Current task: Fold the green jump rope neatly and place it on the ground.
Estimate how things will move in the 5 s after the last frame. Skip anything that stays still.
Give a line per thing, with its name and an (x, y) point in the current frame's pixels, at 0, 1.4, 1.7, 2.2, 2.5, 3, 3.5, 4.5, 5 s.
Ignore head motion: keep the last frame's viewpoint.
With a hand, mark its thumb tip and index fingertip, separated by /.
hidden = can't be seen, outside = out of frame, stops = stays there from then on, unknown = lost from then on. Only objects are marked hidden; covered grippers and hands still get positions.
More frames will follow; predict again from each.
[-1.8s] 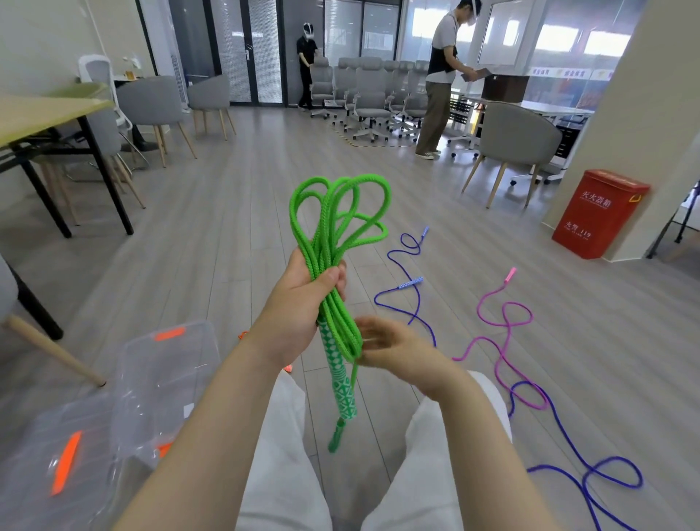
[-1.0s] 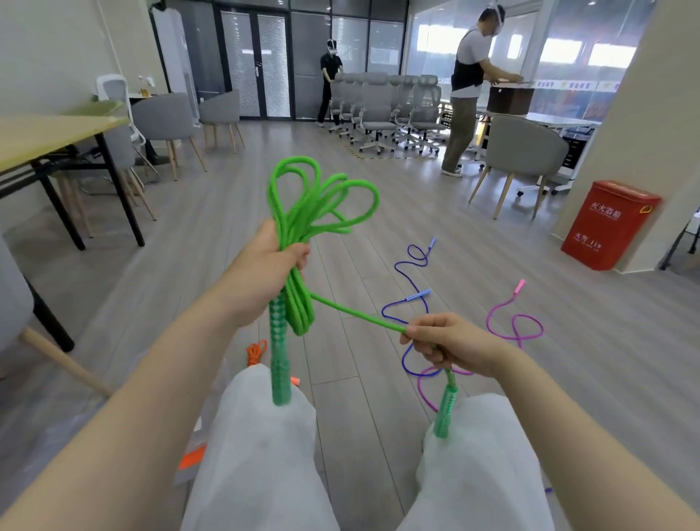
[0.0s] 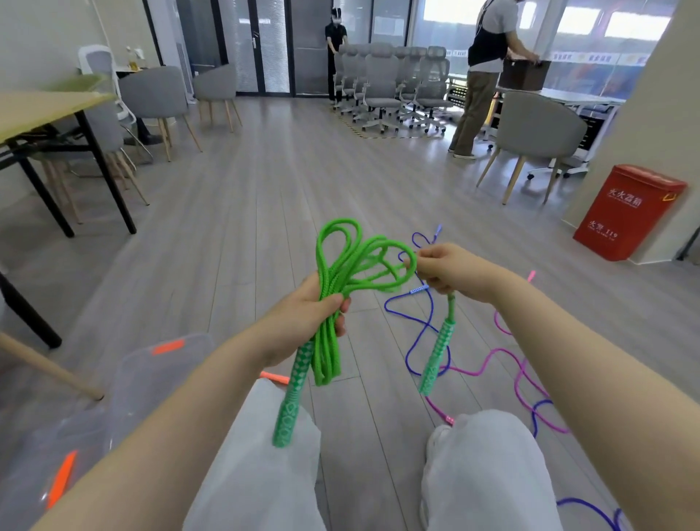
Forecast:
green jump rope: (334, 290) (405, 256) (421, 269) (419, 279) (397, 293) (349, 240) (352, 238) (341, 242) (357, 262)
left hand: (341, 299)/(347, 285) (403, 258)/(408, 249) (421, 275)/(428, 252) (420, 284)/(419, 269) (397, 297)/(388, 284) (353, 251)/(340, 242) (352, 247)/(352, 240) (346, 239)/(332, 240) (355, 263)/(345, 259)
right hand: (405, 263)/(413, 276) (395, 269)/(397, 270) (407, 257)/(400, 258) (411, 265)/(416, 263) (387, 266)/(397, 257) (360, 252)/(365, 250) (361, 259)/(361, 252) (338, 306)/(349, 279) (358, 304)/(364, 298)

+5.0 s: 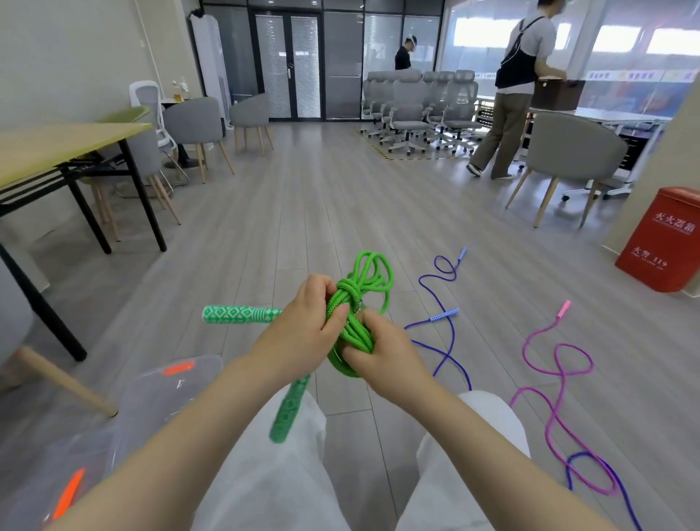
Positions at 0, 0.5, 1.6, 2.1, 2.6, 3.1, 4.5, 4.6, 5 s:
green jump rope: (348, 301) (345, 305) (341, 293) (333, 301) (307, 316) (311, 309) (302, 311) stops
left hand: (346, 302)/(335, 298) (342, 298)/(331, 291) (330, 308)/(323, 291) (325, 306)/(328, 306) (315, 286)/(328, 323) (306, 305)/(325, 301) (303, 292)/(305, 289) (302, 290)/(303, 289) (309, 293)/(311, 291)
right hand: (348, 348)/(354, 342) (337, 347)/(339, 339) (304, 373)/(320, 325) (282, 431)/(310, 316) (334, 392)/(318, 349) (352, 344)/(332, 340) (363, 344)/(345, 336) (364, 341)/(344, 335) (356, 334)/(353, 332)

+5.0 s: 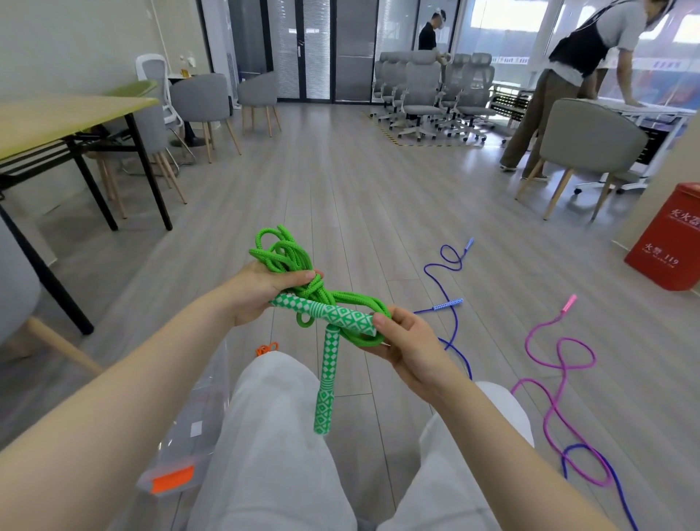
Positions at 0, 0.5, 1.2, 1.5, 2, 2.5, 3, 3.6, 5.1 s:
green jump rope: (313, 293) (325, 286) (321, 288) (322, 288) (315, 298) (314, 287) (316, 275) (305, 291) (303, 276)
left hand: (317, 274)/(319, 273) (324, 268)/(322, 264) (320, 260)/(317, 260) (322, 259)/(332, 263) (326, 283)/(326, 267) (314, 241)/(310, 261) (300, 229)/(301, 253) (270, 251)/(275, 277) (299, 298)/(296, 300)
right hand: (365, 317)/(361, 315) (383, 302)/(390, 307) (362, 325)/(387, 323) (368, 352)/(364, 330) (377, 333)/(385, 353) (358, 355)/(356, 349) (387, 334)/(417, 358) (416, 327)/(443, 344) (299, 282)/(300, 281)

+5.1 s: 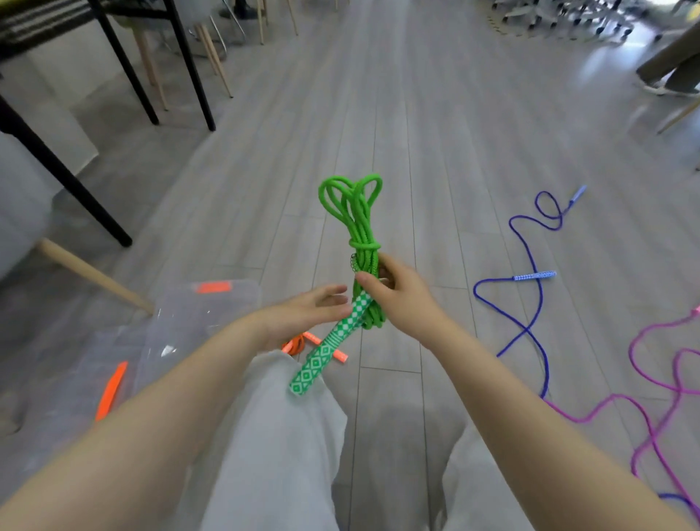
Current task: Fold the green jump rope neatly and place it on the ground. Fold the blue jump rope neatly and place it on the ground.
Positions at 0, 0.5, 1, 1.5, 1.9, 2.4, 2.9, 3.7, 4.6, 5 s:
green jump rope: (364, 254) (342, 245) (311, 287) (319, 310) (322, 310) (328, 313) stops
blue jump rope: (536, 278) (536, 278) (536, 278) (536, 278) (536, 278) (536, 278) (528, 334) (497, 304) (488, 305) (498, 268)
left hand: (355, 309)/(349, 289) (344, 288)/(338, 282) (316, 324)/(313, 316) (320, 345)/(301, 332) (319, 355)/(313, 328) (370, 355)/(372, 341) (408, 363)/(415, 349) (457, 315)/(454, 326) (424, 322)/(431, 313) (441, 347)/(438, 337)
right hand: (358, 275)/(359, 271) (335, 254)/(337, 248) (317, 317)/(316, 298) (317, 342)/(313, 322) (328, 345)/(321, 328) (428, 359)/(429, 345) (489, 391)/(497, 389) (478, 327)/(473, 329) (546, 295)/(536, 281) (554, 247)/(552, 217)

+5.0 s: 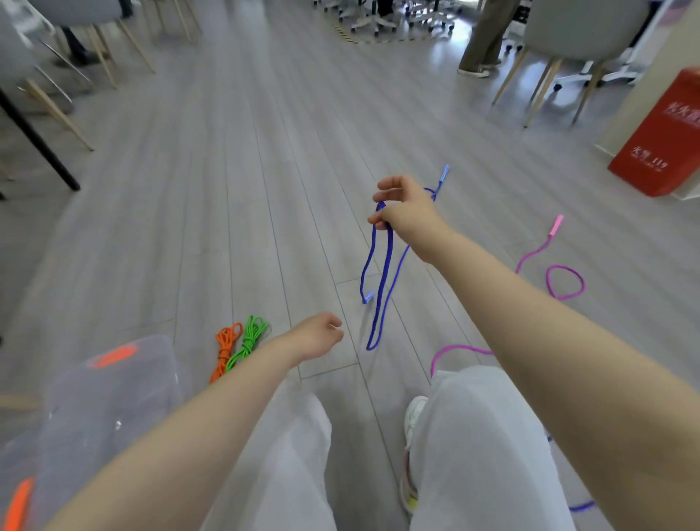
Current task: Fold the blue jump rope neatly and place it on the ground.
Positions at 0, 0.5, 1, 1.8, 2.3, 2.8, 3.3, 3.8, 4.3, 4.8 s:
blue jump rope: (388, 246) (419, 255) (458, 236) (412, 375) (398, 254) (289, 363) (263, 432) (258, 436) (283, 443) (251, 453)
left hand: (340, 330)/(339, 323) (366, 345)/(347, 302) (374, 331)/(381, 356) (345, 247)/(356, 249) (284, 384)/(291, 418) (243, 365)/(289, 356) (264, 371)/(305, 358) (238, 365)/(284, 347) (268, 366)/(303, 352) (193, 337)/(203, 349)
right hand: (389, 217)/(380, 193) (377, 214)/(370, 207) (445, 186)/(436, 168) (370, 291)/(369, 309) (411, 82)/(375, 103) (298, 353)/(268, 356) (294, 403)/(290, 409) (318, 416)/(315, 421) (353, 404)/(347, 412) (418, 435)/(417, 433)

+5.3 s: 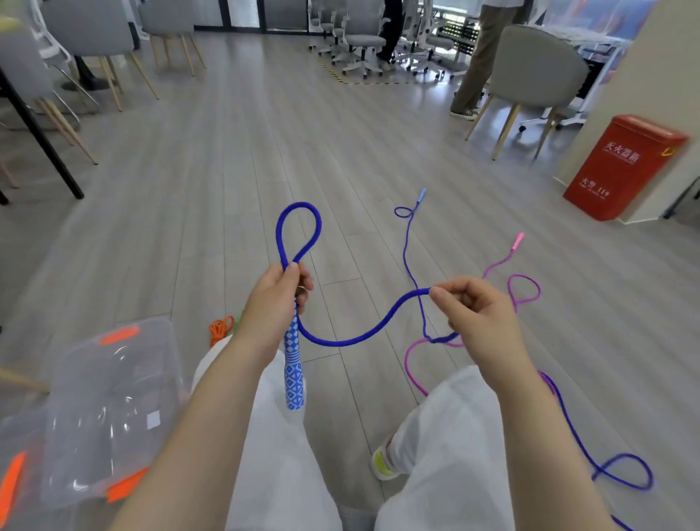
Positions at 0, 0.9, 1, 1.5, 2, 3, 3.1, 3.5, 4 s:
blue jump rope: (328, 339) (387, 301) (381, 295) (300, 272) (332, 279) (322, 275) (320, 272) (268, 266) (254, 276)
left hand: (294, 267)/(310, 277) (390, 298)/(402, 315) (380, 294)/(390, 310) (304, 268)/(314, 279) (331, 280)/(350, 282) (324, 268)/(340, 277) (321, 263)/(337, 272) (267, 242)/(280, 250) (252, 255)/(261, 265)
right hand: (431, 290)/(433, 293) (403, 282)/(411, 275) (399, 284)/(410, 274) (413, 282)/(414, 281) (357, 268)/(354, 272) (355, 355)/(333, 334) (338, 364)/(327, 347) (374, 345)/(376, 344) (397, 287)/(390, 286)

